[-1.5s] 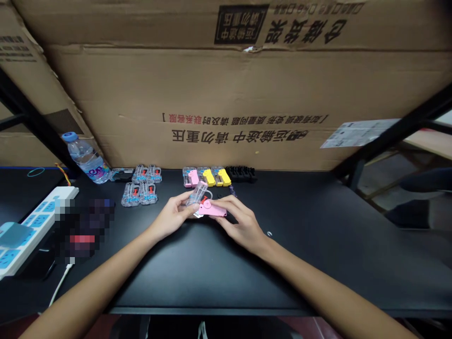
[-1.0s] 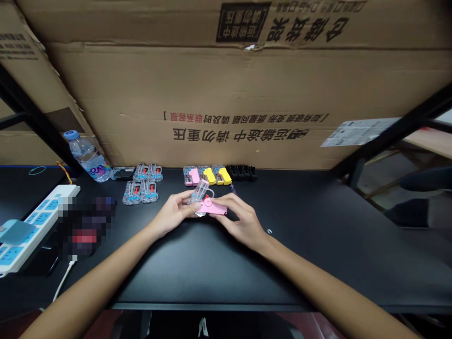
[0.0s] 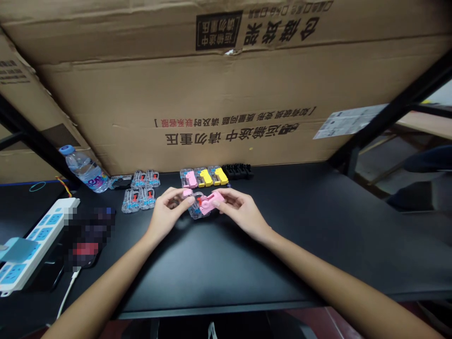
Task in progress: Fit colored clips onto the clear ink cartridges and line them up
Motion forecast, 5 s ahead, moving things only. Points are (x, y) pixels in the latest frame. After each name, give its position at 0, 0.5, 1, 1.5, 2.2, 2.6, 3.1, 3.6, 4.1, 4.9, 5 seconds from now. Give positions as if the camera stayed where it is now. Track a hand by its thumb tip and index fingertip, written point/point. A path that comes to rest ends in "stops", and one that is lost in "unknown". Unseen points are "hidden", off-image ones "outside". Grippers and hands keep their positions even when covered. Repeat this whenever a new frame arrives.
clear ink cartridge: (196, 205) (201, 192) (200, 191) (200, 200) (199, 198) (167, 190) (168, 191) (172, 187) (168, 180) stops
pink clip: (211, 202) (209, 198) (214, 195) (210, 205) (208, 204) (173, 193) (173, 193) (178, 189) (175, 180) stops
clear ink cartridge: (147, 199) (147, 199) (147, 199) (147, 199) (147, 199) hidden hidden hidden hidden (172, 197) (174, 199)
left hand: (196, 200)/(194, 194) (204, 211)/(201, 211) (198, 204)/(189, 211) (204, 210)/(192, 219) (201, 208)/(190, 219) (168, 191)/(160, 203) (172, 192)/(165, 197) (178, 201)/(177, 194) (171, 193)/(169, 181) (189, 208)/(180, 216) (186, 205)/(178, 213)
right hand: (213, 202)/(211, 195) (211, 209)/(215, 204) (217, 199)/(225, 199) (213, 205)/(221, 204) (210, 208)/(213, 209) (210, 210)/(207, 211) (212, 207)/(209, 210) (228, 188)/(224, 189) (223, 194)/(219, 197) (249, 181)/(248, 171) (251, 180)/(251, 171)

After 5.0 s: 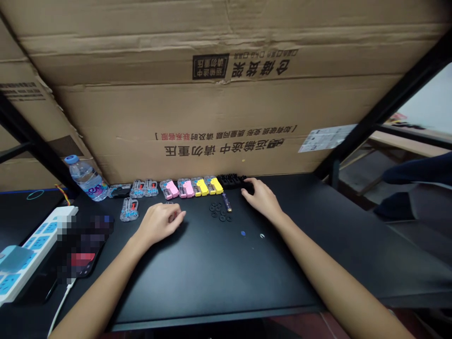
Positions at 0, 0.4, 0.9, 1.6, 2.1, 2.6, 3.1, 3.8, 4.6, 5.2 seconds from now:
clear ink cartridge: (171, 207) (177, 214) (176, 210) (175, 204) stops
black clip: (246, 186) (238, 175) (194, 213) (195, 224) (196, 224) (198, 226) (199, 227) (197, 219) stops
left hand: (182, 213)/(175, 221) (185, 216)/(185, 214) (199, 227)/(194, 202) (199, 236)/(196, 213) (199, 236)/(196, 213) (202, 241)/(199, 215) (204, 243)/(202, 215) (199, 230)/(199, 210) (198, 233)/(197, 207) (198, 234)/(198, 211)
right hand: (244, 189)/(244, 182) (241, 181)/(241, 176) (198, 221)/(202, 220) (210, 214)/(207, 210) (207, 220)/(199, 215) (201, 220)/(199, 216) (198, 220)/(200, 215) (207, 221)/(197, 210) (213, 211)/(209, 208) (210, 222)/(203, 220)

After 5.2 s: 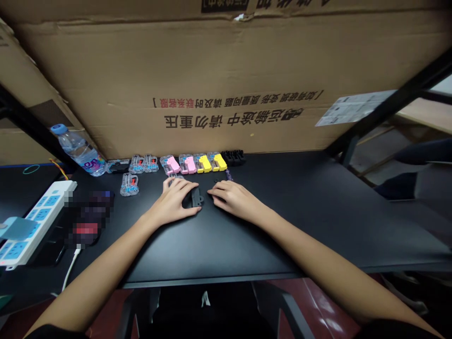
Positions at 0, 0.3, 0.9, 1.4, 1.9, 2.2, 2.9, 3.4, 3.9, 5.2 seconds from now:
clear ink cartridge: (176, 179) (176, 179) (176, 179) (176, 184) (183, 191) (186, 192) (190, 184) (194, 184) stops
black clip: (196, 197) (197, 197) (199, 199) (212, 192) (212, 184) (212, 185) (208, 191) stops
left hand: (200, 208)/(200, 186) (200, 208)/(201, 186) (202, 211)/(204, 187) (186, 188)/(186, 171) (191, 200)/(188, 174) (193, 204)/(192, 177) (195, 194)/(191, 169) (196, 194)/(195, 173) stops
right hand: (213, 197)/(205, 196) (204, 197)/(199, 199) (202, 196)/(203, 190) (211, 186)/(207, 180) (215, 182)/(216, 175) (215, 187)/(209, 182) (209, 193)/(207, 181) (208, 191)/(207, 183) (207, 193)/(208, 185) (205, 193)/(214, 184)

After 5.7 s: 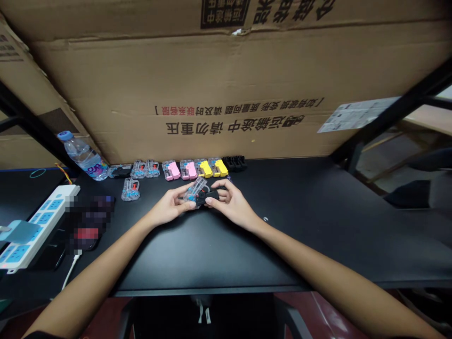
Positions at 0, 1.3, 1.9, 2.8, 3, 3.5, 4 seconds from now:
clear ink cartridge: (196, 191) (199, 182) (195, 190) (221, 160) (216, 164) (196, 181) (214, 163)
black clip: (208, 197) (214, 184) (204, 193) (229, 165) (225, 168) (205, 185) (222, 164)
left hand: (198, 204)/(198, 183) (198, 196)/(193, 198) (200, 201)/(193, 211) (179, 191)/(179, 174) (179, 191)/(178, 173) (199, 198)/(196, 205) (197, 199)/(194, 207)
right hand: (206, 199)/(214, 188) (216, 185)/(218, 192) (206, 197)/(209, 201) (232, 169)/(228, 171) (228, 173)/(226, 174) (208, 193)/(204, 184) (224, 168)/(227, 166)

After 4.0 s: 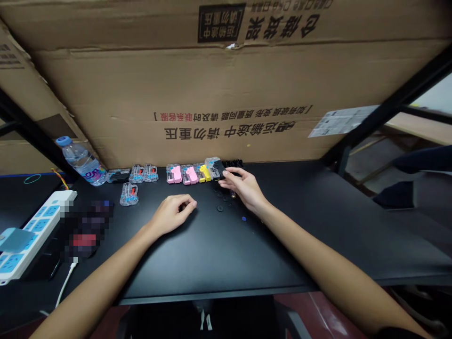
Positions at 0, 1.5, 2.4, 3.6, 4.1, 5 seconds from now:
clear ink cartridge: (129, 194) hidden (183, 196) (179, 188) stops
black clip: hidden (242, 170) (217, 177) (198, 206) stops
left hand: (196, 203)/(194, 211) (197, 202)/(188, 211) (197, 205)/(193, 184) (202, 222)/(198, 198) stops
right hand: (222, 172)/(225, 170) (241, 172)/(237, 167) (217, 183)/(224, 185) (215, 210)/(212, 209) (219, 207)/(210, 209) (208, 207)/(202, 206)

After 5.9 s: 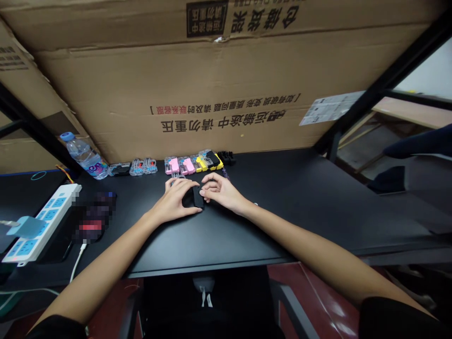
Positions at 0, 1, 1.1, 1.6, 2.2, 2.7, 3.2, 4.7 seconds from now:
left hand: (201, 210)/(200, 187) (198, 207)/(199, 184) (198, 207)/(199, 184) (199, 203)/(199, 182) (200, 201)/(199, 179) (201, 208)/(204, 184) (198, 201)/(195, 179) (202, 208)/(201, 181)
right hand: (199, 193)/(203, 183) (223, 192)/(225, 194) (223, 193)/(225, 194) (215, 198)/(216, 198) (201, 193)/(203, 193) (198, 202)/(207, 206) (205, 191)/(206, 190) (201, 190)/(204, 185)

